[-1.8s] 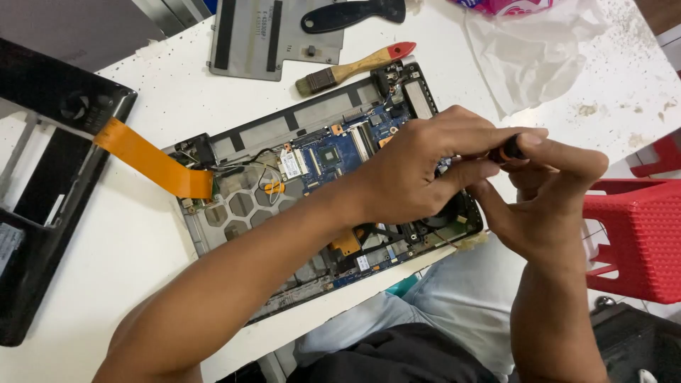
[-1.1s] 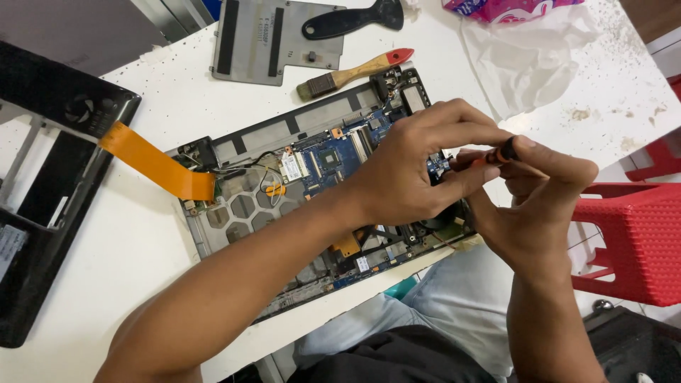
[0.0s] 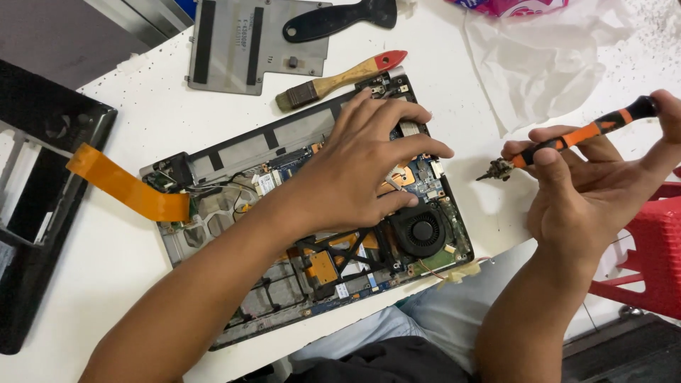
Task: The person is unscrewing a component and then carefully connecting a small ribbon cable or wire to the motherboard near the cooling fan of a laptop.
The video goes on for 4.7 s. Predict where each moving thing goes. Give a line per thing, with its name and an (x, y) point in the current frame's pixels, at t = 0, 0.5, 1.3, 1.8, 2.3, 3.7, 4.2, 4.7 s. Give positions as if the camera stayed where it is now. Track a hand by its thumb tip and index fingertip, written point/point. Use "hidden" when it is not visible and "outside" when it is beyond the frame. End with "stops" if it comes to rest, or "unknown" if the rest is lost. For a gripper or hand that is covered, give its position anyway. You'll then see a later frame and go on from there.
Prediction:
orange and black screwdriver: (569, 138) (569, 141) (571, 142) (574, 142) (570, 142) (541, 186) (484, 214) (499, 211)
left hand: (414, 205)/(446, 153) (423, 248)/(460, 172) (410, 214)/(467, 202) (405, 225)/(402, 226) (410, 232)/(421, 228) (406, 191)/(414, 194) (411, 181)/(421, 187) (405, 183)/(418, 189)
right hand: (543, 142)/(662, 101) (544, 147)/(662, 102) (546, 144)/(661, 104) (547, 145)/(661, 113) (550, 147)/(638, 122) (515, 200)/(654, 145) (455, 235)/(533, 202) (468, 216)/(554, 201)

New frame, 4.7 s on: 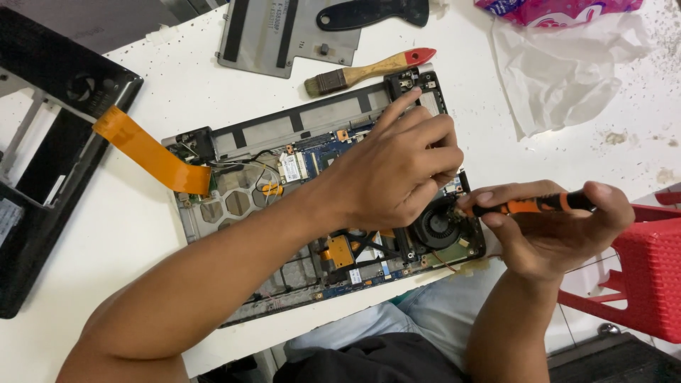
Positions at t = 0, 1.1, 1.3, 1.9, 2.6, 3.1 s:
orange and black screwdriver: (521, 205) (549, 195) (551, 195) (551, 199) stops
left hand: (430, 174)/(440, 181) (470, 232)/(456, 216) (471, 228)/(464, 214) (472, 215)/(463, 212) (469, 214)/(483, 205) (467, 203)/(490, 194)
right hand: (486, 211)/(581, 195) (532, 205)/(621, 166) (535, 205)/(621, 164) (538, 208)/(602, 175) (551, 192)/(589, 178) (538, 196)/(573, 170)

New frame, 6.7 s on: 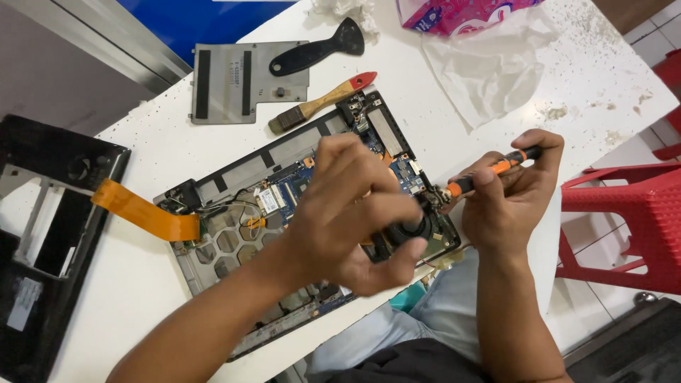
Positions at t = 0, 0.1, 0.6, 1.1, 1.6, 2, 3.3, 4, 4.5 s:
orange and black screwdriver: (484, 174) (484, 178) (483, 182) (479, 173) (483, 174) (484, 175) (499, 168) (524, 188) (467, 241)
left hand: (422, 246)/(412, 222) (432, 227)/(431, 190) (437, 215)/(437, 193) (432, 211)/(423, 187) (418, 198)/(426, 186) (421, 194)/(427, 190) (414, 179)/(409, 178) (405, 211)/(405, 195) (401, 189)/(399, 193)
right hand: (483, 170)/(519, 151) (486, 172)/(521, 156) (501, 175)/(519, 160) (487, 170)/(517, 145) (493, 170)/(521, 147) (491, 171)/(520, 148) (503, 163)/(546, 154) (511, 195)/(585, 151) (453, 249)/(500, 218)

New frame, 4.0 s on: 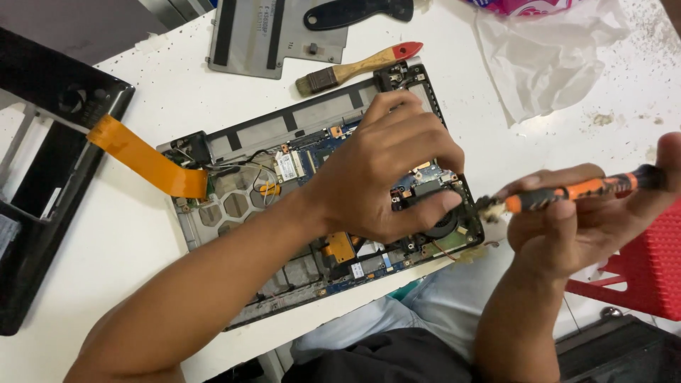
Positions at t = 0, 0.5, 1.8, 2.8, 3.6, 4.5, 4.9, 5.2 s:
orange and black screwdriver: (569, 191) (506, 238) (475, 247) (467, 236) (442, 223) (475, 202) (461, 154) (458, 161)
thin fan wire with yellowish tape: (469, 254) (469, 254) (469, 254) (469, 254) (469, 254) (469, 254) (473, 253) (490, 232)
left hand: (459, 196)/(453, 179) (452, 172)/(442, 177) (464, 273)/(448, 244) (466, 263)/(449, 246) (465, 286)/(457, 247) (477, 250)/(471, 236) (470, 178)/(481, 174) (464, 182)/(450, 185)
right hand: (552, 196)/(649, 160) (481, 245)/(557, 218) (449, 264)/(493, 250) (472, 255)/(496, 226) (493, 235)/(495, 219) (520, 262)/(524, 211) (489, 253)/(484, 245) (515, 235)/(520, 223)

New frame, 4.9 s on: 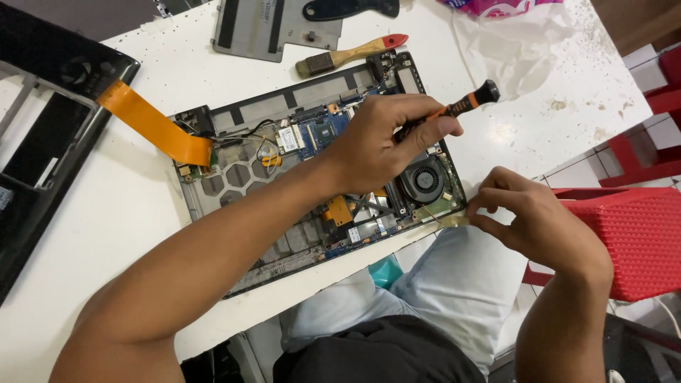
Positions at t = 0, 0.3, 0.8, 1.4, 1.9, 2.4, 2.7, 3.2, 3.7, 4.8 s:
orange and black screwdriver: (445, 113) (443, 120) (426, 105) (434, 139) (440, 146) (438, 137) (437, 135) (447, 169) (453, 167) (433, 146)
thin fan wire with yellowish tape: (455, 219) (472, 191) (448, 153) (466, 148) (466, 151) (468, 140) (469, 133) (468, 150) (470, 146) (452, 149)
left hand: (454, 128)/(461, 134) (449, 133)/(436, 146) (445, 141)/(422, 133) (423, 158)/(415, 142) (438, 164)/(424, 150) (447, 161)/(427, 148) (448, 159)/(433, 145) (440, 170)/(438, 154) (439, 164)/(435, 154) (420, 142)/(411, 138)
right hand: (468, 224)/(464, 216) (491, 200)/(495, 189) (455, 134)/(447, 121) (455, 154)/(468, 142) (454, 170)/(491, 130) (458, 173)/(496, 132) (461, 161)/(468, 154) (458, 167)/(455, 161) (467, 165)/(460, 163) (452, 152)/(457, 146)

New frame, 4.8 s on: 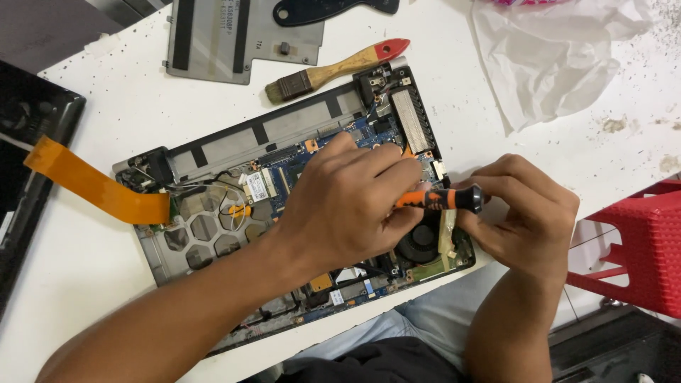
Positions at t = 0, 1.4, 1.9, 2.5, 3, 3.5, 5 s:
orange and black screwdriver: (431, 199) (420, 136) (420, 136) (421, 135) (421, 135) (420, 135) (416, 138)
left hand: (415, 190)/(403, 189) (420, 191)/(420, 187) (416, 206)/(409, 197) (418, 202)/(410, 192) (417, 200)/(417, 185) (418, 203)/(415, 186) (415, 182)/(417, 180)
right hand: (460, 193)/(467, 187) (447, 183)/(443, 181) (446, 186)/(441, 183) (446, 186)/(442, 181) (449, 185)/(441, 179) (447, 185)/(437, 180) (440, 181)/(453, 190)

